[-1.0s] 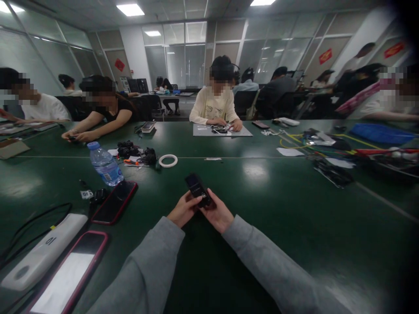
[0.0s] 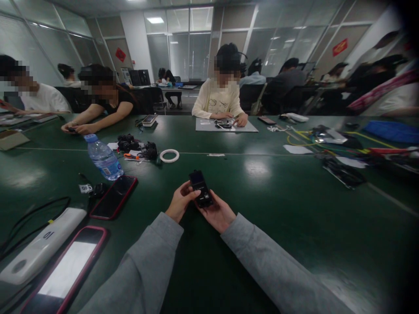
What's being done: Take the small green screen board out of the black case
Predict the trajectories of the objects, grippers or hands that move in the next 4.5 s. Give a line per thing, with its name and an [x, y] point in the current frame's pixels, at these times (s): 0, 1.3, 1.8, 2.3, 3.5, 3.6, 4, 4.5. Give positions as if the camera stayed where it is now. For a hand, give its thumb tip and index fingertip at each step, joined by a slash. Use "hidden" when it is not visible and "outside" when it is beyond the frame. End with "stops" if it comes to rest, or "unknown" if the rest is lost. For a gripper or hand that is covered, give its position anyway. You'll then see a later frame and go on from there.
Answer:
black plastic case: [200, 189] [201, 190] [201, 191] [200, 189] [195, 187] [195, 186] [199, 190] [185, 193]
small green screen board: [200, 189] [201, 190] [201, 191] [200, 189] [192, 187] [193, 186] hidden hidden
left hand: [199, 192]/[196, 180] [199, 193]/[195, 182] [199, 193]/[194, 182] [198, 190]/[192, 181] [193, 186]/[192, 180] [193, 186]/[192, 180] [192, 184]/[195, 181] [171, 179]/[191, 180]
right hand: [209, 191]/[204, 191] [210, 192]/[202, 191] [209, 191]/[200, 191] [209, 191]/[203, 191] [199, 198]/[204, 184] [198, 199]/[204, 184] [201, 201]/[205, 183] [185, 215]/[186, 194]

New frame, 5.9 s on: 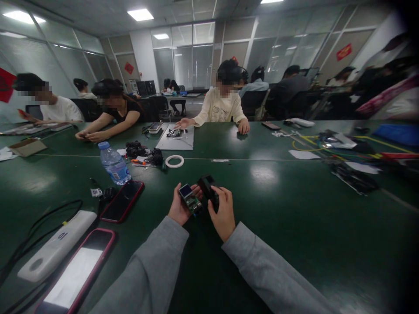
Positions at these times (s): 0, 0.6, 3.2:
black plastic case: [209, 192] [212, 195] [340, 195]
right hand: [212, 202]/[213, 188] [216, 197]/[214, 189] [285, 190]/[311, 182]

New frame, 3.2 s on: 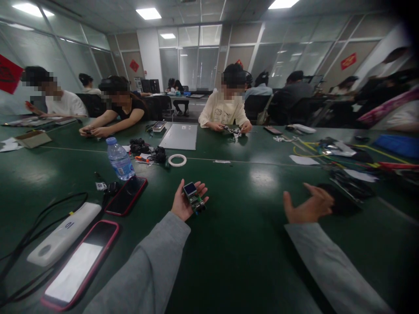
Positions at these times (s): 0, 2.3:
small green screen board: [194, 197] [205, 196]
left hand: [185, 181]/[198, 182] [196, 185]/[206, 183]
right hand: [285, 191]/[310, 185] [212, 199]/[202, 203]

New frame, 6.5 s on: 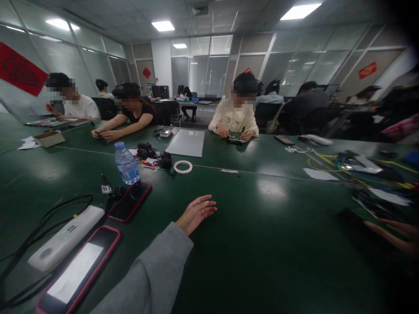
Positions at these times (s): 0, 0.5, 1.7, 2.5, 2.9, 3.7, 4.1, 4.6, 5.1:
black plastic case: [339, 221] [330, 217] [206, 207] [214, 204] [211, 202] [213, 203] stops
small green screen board: hidden [332, 214] [207, 206] [214, 204] [211, 202] [213, 203] stops
left hand: [208, 203]/[211, 197] [209, 203]/[211, 197] [203, 198]/[203, 191] [209, 204]/[208, 195] [206, 202]/[205, 194] [210, 208]/[208, 198] stops

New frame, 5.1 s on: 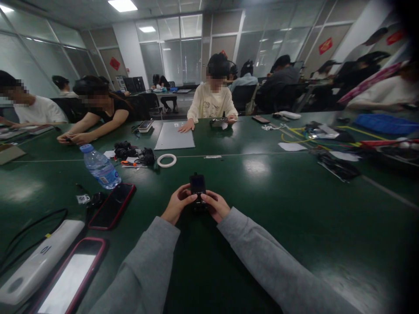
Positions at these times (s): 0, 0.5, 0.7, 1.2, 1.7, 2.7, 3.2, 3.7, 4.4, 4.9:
black plastic case: [198, 191] [197, 192] [198, 190] [197, 190] [197, 191] [196, 191] [196, 192] [190, 195] stops
small green screen board: [198, 191] [197, 192] [198, 190] [197, 190] [197, 191] [196, 191] [196, 192] [190, 195] [191, 196] [188, 194]
left hand: [195, 196]/[192, 185] [193, 196]/[190, 184] [193, 195]/[191, 185] [193, 195]/[192, 185] [192, 193]/[191, 185] [195, 198]/[191, 186] [193, 195]/[191, 185] [179, 183]/[197, 187] [178, 183]/[194, 185] [183, 184]/[195, 187]
right hand: [203, 196]/[200, 193] [201, 195]/[199, 193] [201, 195]/[200, 192] [201, 195]/[201, 192] [200, 196]/[201, 191] [201, 196]/[200, 192] [202, 194]/[199, 192] [194, 195]/[192, 192] [189, 205]/[196, 189] [188, 205]/[196, 191]

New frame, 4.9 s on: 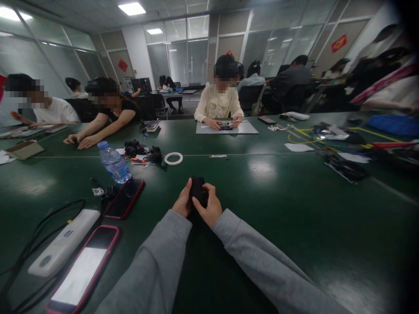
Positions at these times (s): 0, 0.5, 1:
black plastic case: [199, 192] [206, 185] [206, 184]
left hand: [191, 180]/[201, 183] [186, 178]/[197, 180] [183, 178]/[194, 179]
right hand: [195, 199]/[203, 186] [205, 190]/[215, 181] [214, 184]/[212, 179]

